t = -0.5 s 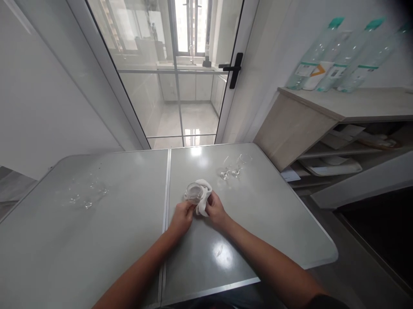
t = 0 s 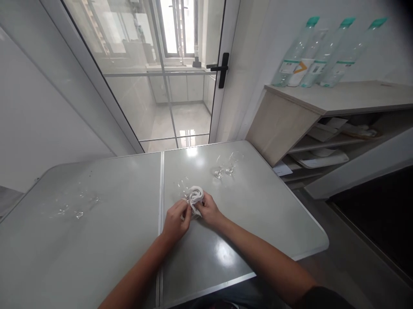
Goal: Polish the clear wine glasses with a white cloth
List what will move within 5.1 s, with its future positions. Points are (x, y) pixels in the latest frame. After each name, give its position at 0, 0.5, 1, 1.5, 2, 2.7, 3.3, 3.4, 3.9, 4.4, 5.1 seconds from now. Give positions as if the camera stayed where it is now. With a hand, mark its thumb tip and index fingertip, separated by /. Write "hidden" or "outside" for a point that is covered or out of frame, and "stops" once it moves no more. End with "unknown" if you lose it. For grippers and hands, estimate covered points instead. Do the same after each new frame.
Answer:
white cloth: (196, 197) (194, 210) (189, 215) (190, 210) (196, 199) (200, 193) (203, 194) (199, 196) (190, 216) (195, 206) (209, 188)
clear wine glass: (185, 192) (178, 195) (178, 198) (177, 197) (179, 205) (191, 215) (175, 199) (174, 196) (180, 194) (191, 184) (211, 168)
right hand: (190, 200)/(191, 198) (192, 205)/(192, 206) (186, 211)/(186, 211) (188, 209)/(187, 207) (194, 197)/(194, 198) (195, 204)/(195, 200) (202, 199)/(200, 198) (202, 204)/(196, 198) (199, 225)/(182, 207) (203, 215)/(192, 196) (214, 194)/(207, 180)

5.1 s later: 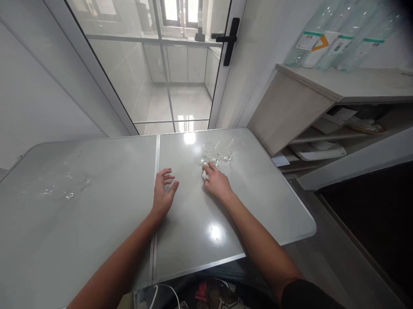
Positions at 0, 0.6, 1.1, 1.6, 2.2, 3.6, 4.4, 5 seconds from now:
white cloth: (205, 175) (202, 186) (208, 199) (223, 231) (181, 194) (192, 187) (189, 190) (196, 182)
clear wine glass: (59, 191) (59, 191) (59, 191) (49, 194) (36, 199) (187, 192) (186, 188) (185, 186)
left hand: (177, 181)/(172, 172) (127, 172)/(132, 171) unknown
right hand: (210, 182)/(203, 167) (204, 188)/(195, 181) unknown

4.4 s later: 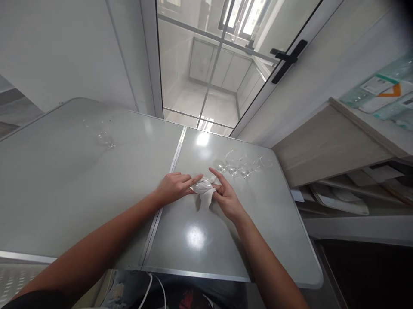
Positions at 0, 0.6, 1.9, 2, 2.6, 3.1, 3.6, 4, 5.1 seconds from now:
white cloth: (206, 189) (216, 184) (209, 193) (208, 194) (212, 188) (208, 195) (208, 196) (207, 194) (209, 197)
left hand: (198, 190)/(202, 176) (199, 189)/(199, 179) (198, 188)/(195, 184) (198, 190)/(195, 186) (197, 187)/(194, 182) (196, 187)/(192, 184) (199, 190)/(191, 190) (198, 184)/(186, 194) (201, 189)/(193, 192)
right hand: (210, 190)/(209, 169) (217, 191)/(211, 180) (212, 188)/(212, 168) (210, 191)/(209, 170) (213, 187)/(218, 168) (209, 194)/(213, 178) (208, 198)/(206, 178) (208, 198)/(205, 176) (208, 200)/(207, 173)

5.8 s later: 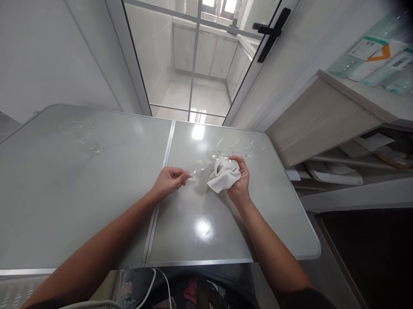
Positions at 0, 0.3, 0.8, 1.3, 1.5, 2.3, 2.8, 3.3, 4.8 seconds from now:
white cloth: (224, 175) (204, 186) (197, 189) (205, 180) (208, 176) (199, 198) (201, 174) (201, 179) (191, 189)
clear wine glass: (203, 169) (203, 173) (205, 179) (208, 185) (192, 172) (195, 173) (197, 173) hidden (188, 175)
left hand: (191, 174)/(187, 183) (192, 176)/(187, 186) (191, 186)/(190, 191) (194, 187)/(193, 186) (184, 173)/(183, 177) (194, 192)/(189, 195) (189, 175)/(186, 184) (192, 188)/(189, 195) (190, 179)/(192, 162)
right hand: (220, 171)/(228, 162) (207, 182)/(212, 178) (201, 186)/(195, 179) unknown

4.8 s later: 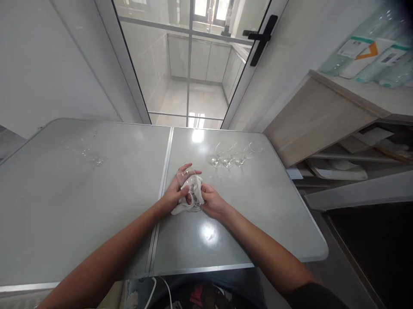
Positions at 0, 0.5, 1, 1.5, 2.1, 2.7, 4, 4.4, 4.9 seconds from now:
white cloth: (192, 195) (190, 196) (193, 203) (192, 200) (195, 196) (196, 187) (206, 181) (209, 185) (194, 201)
clear wine glass: (188, 180) (184, 178) (187, 180) (186, 179) (185, 182) (188, 180) (192, 189) (184, 182) (188, 177)
left hand: (191, 185)/(192, 167) (188, 182)/(188, 166) (189, 185)/(193, 170) (188, 182)/(191, 170) (187, 187)/(190, 169) (188, 187)/(189, 169) (196, 201)/(196, 181) (193, 192)/(186, 170) (194, 187)/(186, 167)
right hand: (193, 191)/(192, 192) (191, 193)/(191, 196) (194, 196)/(193, 199) (194, 192)/(194, 198) (194, 193)/(194, 195) (196, 189)/(197, 194) (202, 181)/(200, 179) (215, 184)/(205, 171) (199, 207)/(186, 191)

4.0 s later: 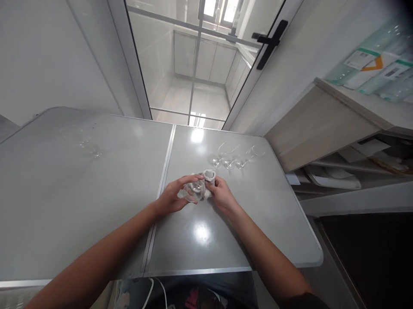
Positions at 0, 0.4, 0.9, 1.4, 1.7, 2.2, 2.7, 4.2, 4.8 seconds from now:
white cloth: (207, 181) (210, 185) (193, 201) (220, 193) (234, 189) (234, 186) (213, 182) (202, 183) (197, 180)
clear wine glass: (193, 189) (186, 181) (189, 176) (233, 173) (254, 171) (254, 166) (249, 169) stops
left hand: (196, 201)/(198, 180) (194, 192)/(188, 168) (195, 186)/(188, 166) (193, 179)/(190, 167) (192, 178)/(192, 171) (189, 175)/(192, 176) (200, 193)/(202, 182) (193, 179)/(190, 174) (189, 179)/(191, 171)
right hand: (203, 181)/(201, 179) (216, 184)/(206, 171) (198, 207)/(185, 190) (228, 202)/(224, 189) (242, 194)/(240, 185) (241, 190)/(241, 180) (219, 180)/(214, 183) (217, 171)/(213, 176) (203, 181)/(204, 170)

